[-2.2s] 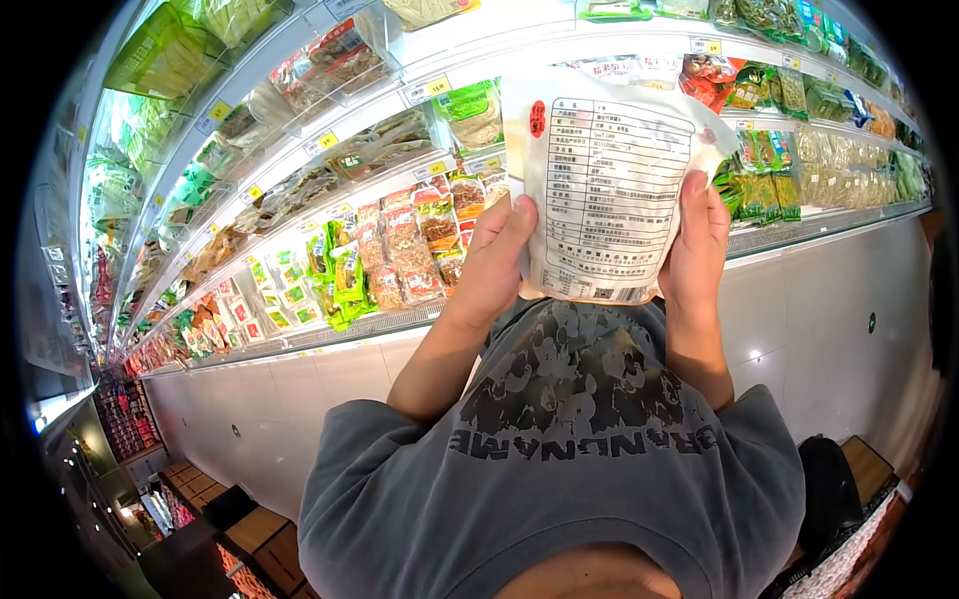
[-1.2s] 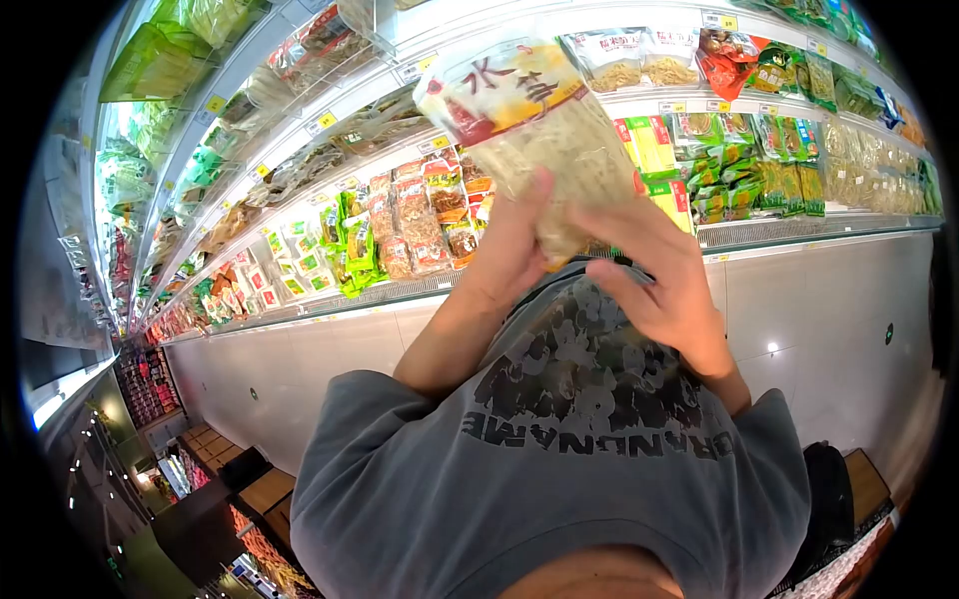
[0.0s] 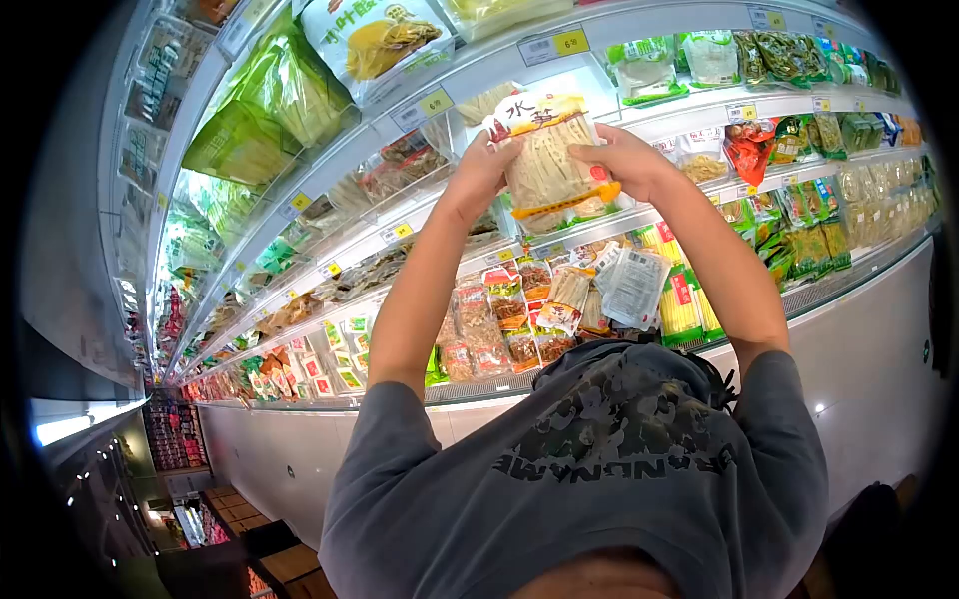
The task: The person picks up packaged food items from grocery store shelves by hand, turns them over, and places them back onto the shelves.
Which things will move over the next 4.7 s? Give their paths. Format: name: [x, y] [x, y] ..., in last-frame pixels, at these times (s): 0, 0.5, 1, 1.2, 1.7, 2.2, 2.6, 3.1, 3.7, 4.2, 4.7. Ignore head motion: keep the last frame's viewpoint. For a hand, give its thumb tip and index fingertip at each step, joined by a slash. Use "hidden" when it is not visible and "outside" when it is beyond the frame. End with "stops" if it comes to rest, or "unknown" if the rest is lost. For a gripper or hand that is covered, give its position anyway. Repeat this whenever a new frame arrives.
bamboo shoot packet: [550, 154] [491, 110] [491, 111] [487, 115] [499, 109] [485, 101] [482, 97] [488, 107] stops
bamboo shoot packet: [635, 288] [635, 288] [635, 288] [635, 288] [635, 288] [635, 288] [631, 286] [633, 281] [565, 287] [511, 187] [523, 156]
left hand: [521, 145]/[514, 129] [465, 94]/[458, 86] [502, 134]/[459, 101] [501, 132]/[480, 100] [495, 136]/[480, 100] [504, 128]/[496, 126] [504, 130]/[500, 127] [516, 140]/[507, 124] [551, 288]/[517, 245] [522, 237]/[502, 213] [512, 153]/[485, 130]
right hand: [567, 148]/[560, 138] [508, 91]/[509, 81] [510, 91]/[515, 83] [500, 95]/[501, 82] [515, 84]/[527, 72] [663, 219]/[653, 218] [633, 297]/[657, 292] [642, 284]/[655, 277] [593, 265]/[585, 262] [570, 223]/[578, 220] [550, 139]/[532, 110]

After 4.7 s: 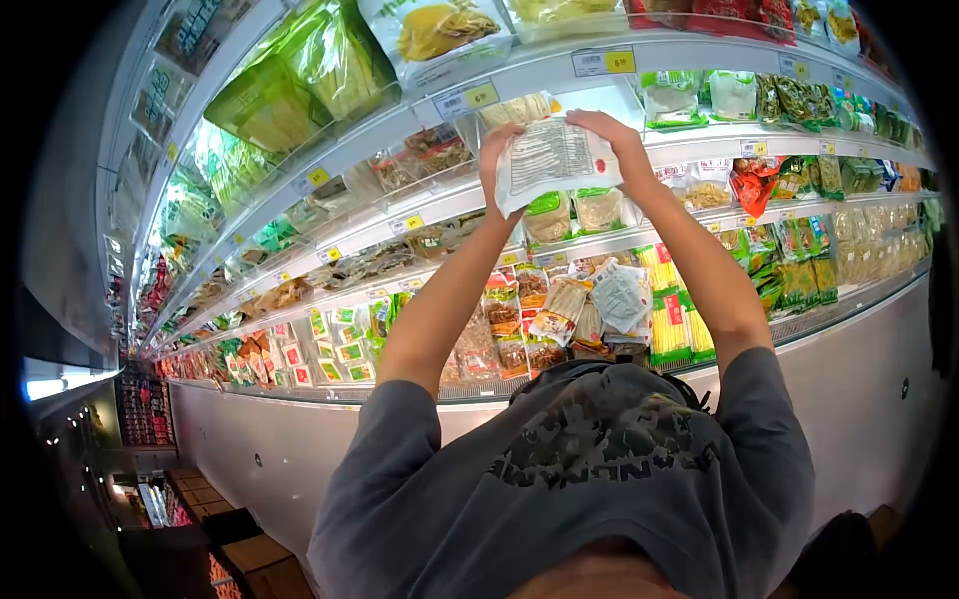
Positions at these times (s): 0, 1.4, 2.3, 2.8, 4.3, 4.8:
bamboo shoot packet: [554, 162] [524, 123] [498, 115] [498, 115] [498, 115] hidden
bamboo shoot packet: [619, 297] [619, 297] [623, 292] [593, 298] [573, 110] [534, 122]
left hand: [545, 157]/[521, 131] [545, 156]/[527, 119] [549, 176]/[539, 141] [581, 353]/[574, 294] [503, 140]/[498, 124] [506, 141]/[491, 130]
right hand: [584, 149]/[572, 119] [593, 111]/[589, 106] [630, 311]/[638, 306] [603, 286]/[605, 279] [583, 106]/[586, 91] [541, 108]/[548, 113]

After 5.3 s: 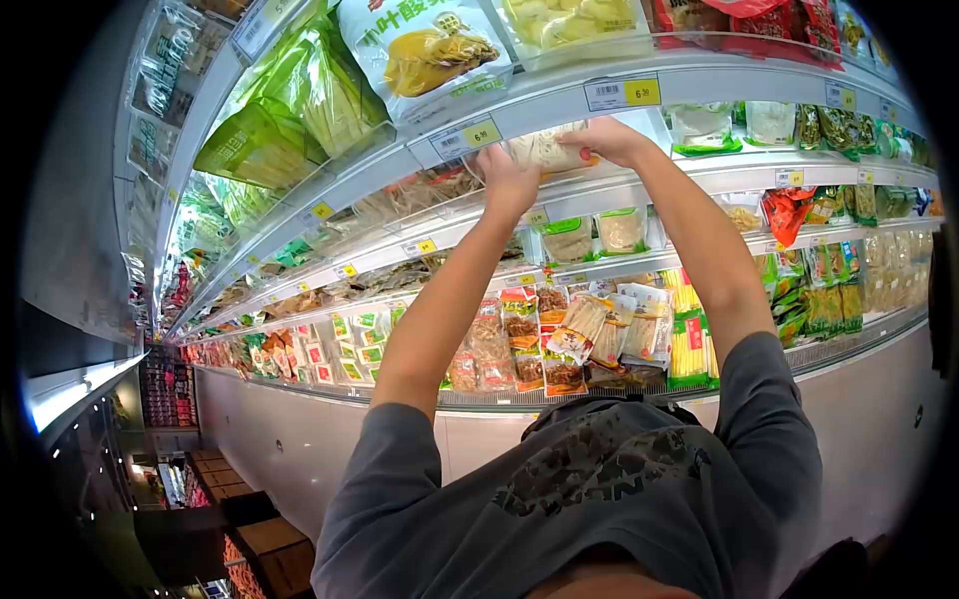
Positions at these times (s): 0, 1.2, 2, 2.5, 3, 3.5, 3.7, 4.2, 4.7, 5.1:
bamboo shoot packet: [548, 150] [544, 152] [521, 161] [528, 141] stops
bamboo shoot packet: [646, 323] [646, 323] [646, 323] [646, 323] [649, 324] [642, 333] [637, 332] [655, 313] [651, 162] [605, 119]
left hand: [537, 165]/[501, 137] [541, 163]/[510, 134] [540, 211]/[523, 177] [542, 216]/[531, 169] [557, 212]/[544, 175] [613, 305]/[613, 267] [620, 353]/[619, 334] [625, 342]/[610, 324] [623, 177]/[607, 150] [602, 100]/[591, 76]
right hand: [556, 141]/[553, 138] [549, 158]/[560, 145] [523, 160]/[540, 131] [582, 162]/[592, 131] [680, 305]/[687, 297] [651, 339]/[664, 335] [639, 336]/[656, 331] [666, 339]/[679, 336] [688, 186]/[699, 152] [633, 89]/[641, 83]

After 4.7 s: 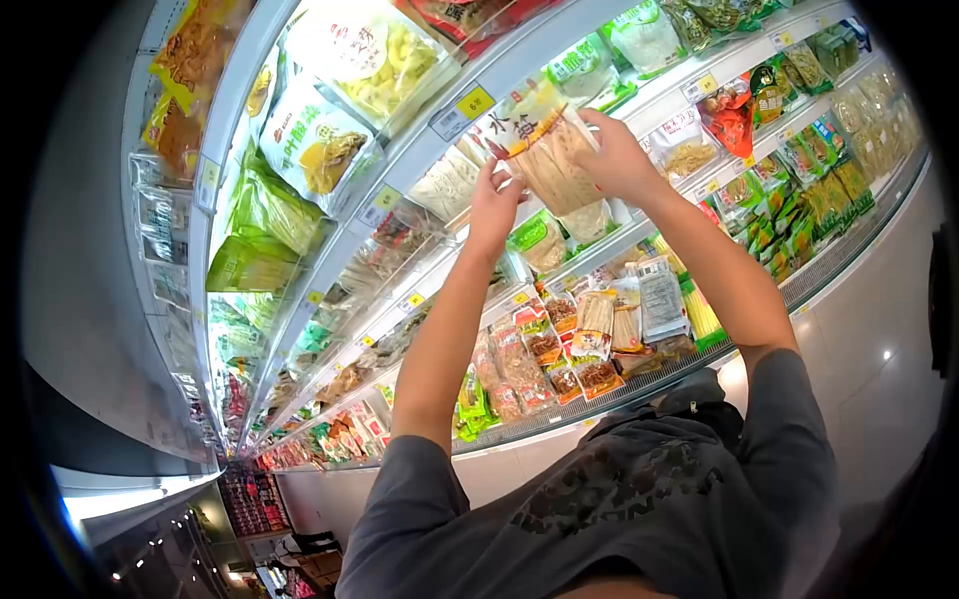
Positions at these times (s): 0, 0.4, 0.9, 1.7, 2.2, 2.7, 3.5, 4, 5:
bamboo shoot packet: [542, 150] [494, 133] [493, 137] [504, 117] [504, 117] [504, 117] [504, 117] hidden hidden
bamboo shoot packet: [661, 299] [661, 299] [661, 299] [661, 299] [657, 290] [655, 297] [511, 244] [504, 153] [514, 127]
left hand: [521, 176]/[505, 159] [478, 121]/[465, 105] [483, 134]/[473, 120] [590, 258]/[605, 262] [659, 319]/[662, 320] [629, 352]/[630, 352] [480, 242]/[478, 234] [486, 182]/[474, 161] [546, 159]/[541, 145]
right hand: [572, 153]/[572, 118] [499, 97]/[507, 86] [471, 93]/[475, 86] [676, 224]/[664, 226] [665, 297]/[678, 283] [668, 297]/[674, 298] [579, 214]/[575, 192] [536, 135]/[526, 116] [583, 134]/[582, 127]

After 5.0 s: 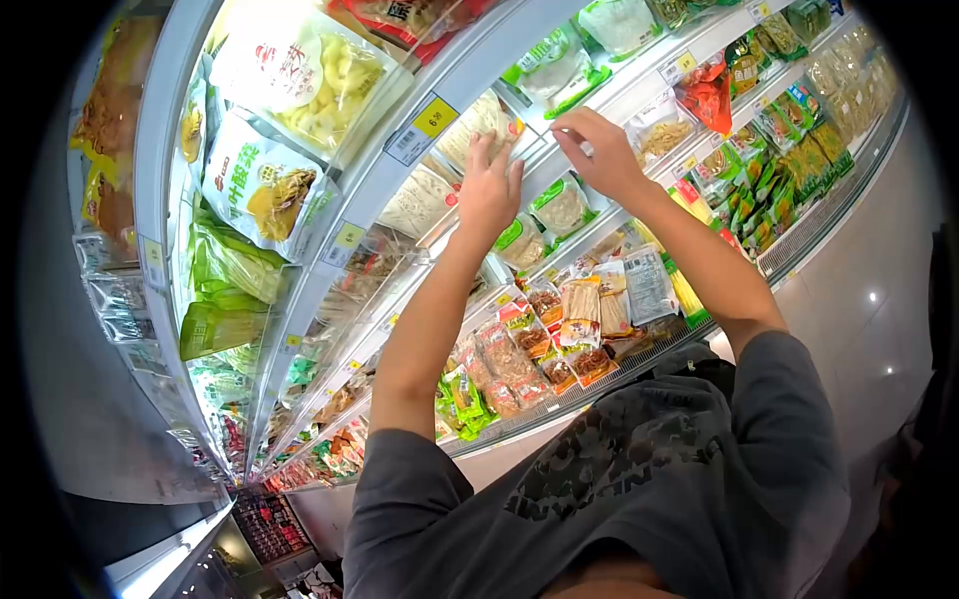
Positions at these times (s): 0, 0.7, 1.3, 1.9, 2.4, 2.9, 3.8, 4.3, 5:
bamboo shoot packet: [649, 286] [650, 283] [644, 287] [649, 345] [522, 280] [458, 154] [484, 131] [484, 139] hidden
left hand: [518, 163]/[510, 147] [520, 153]/[513, 131] [620, 335]/[620, 321] [644, 380]/[625, 329] [519, 296]/[506, 278] [462, 176]/[444, 163] [492, 165]/[481, 128] [487, 159]/[489, 125] [608, 362]/[608, 353]
right hand: [560, 136]/[558, 128] [665, 280]/[668, 268] [661, 302]/[667, 297] [681, 323]/[677, 321] [566, 260]/[570, 221] [503, 135]/[494, 109] [510, 113]/[511, 99] [649, 218]/[647, 211] [619, 305]/[625, 304]

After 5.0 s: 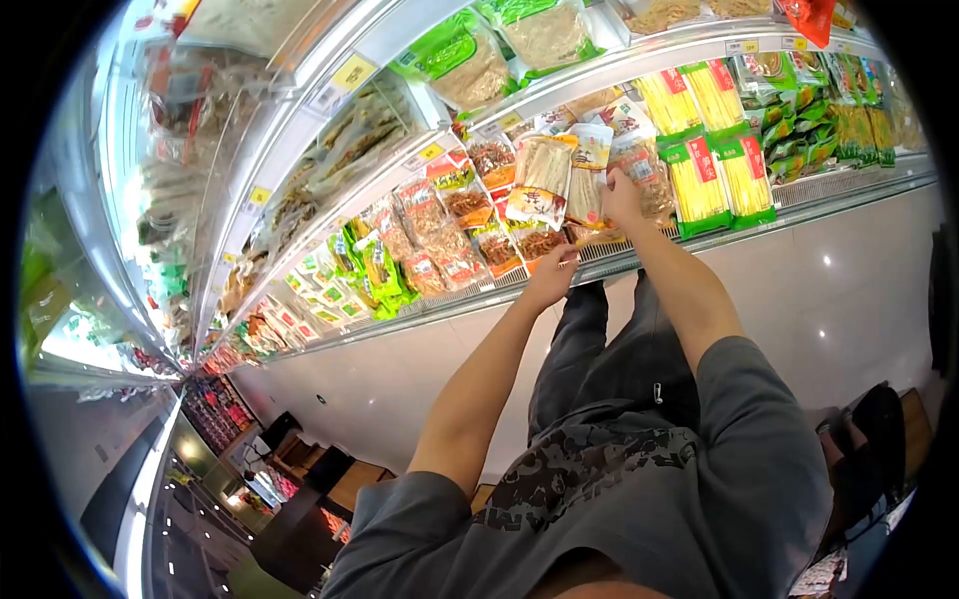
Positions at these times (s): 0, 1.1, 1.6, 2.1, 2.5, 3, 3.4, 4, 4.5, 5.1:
bamboo shoot packet: [587, 180] [848, 125] hidden outside outside stops
bamboo shoot packet: [541, 178] [541, 178] [541, 178] [541, 178] [541, 178] [541, 178] [541, 178] [545, 179] [549, 176] [590, 300]
left hand: [576, 263]/[576, 248] [733, 285]/[640, 59] outside outside unknown
right hand: [600, 184]/[608, 185] [813, 270]/[840, 151] unknown

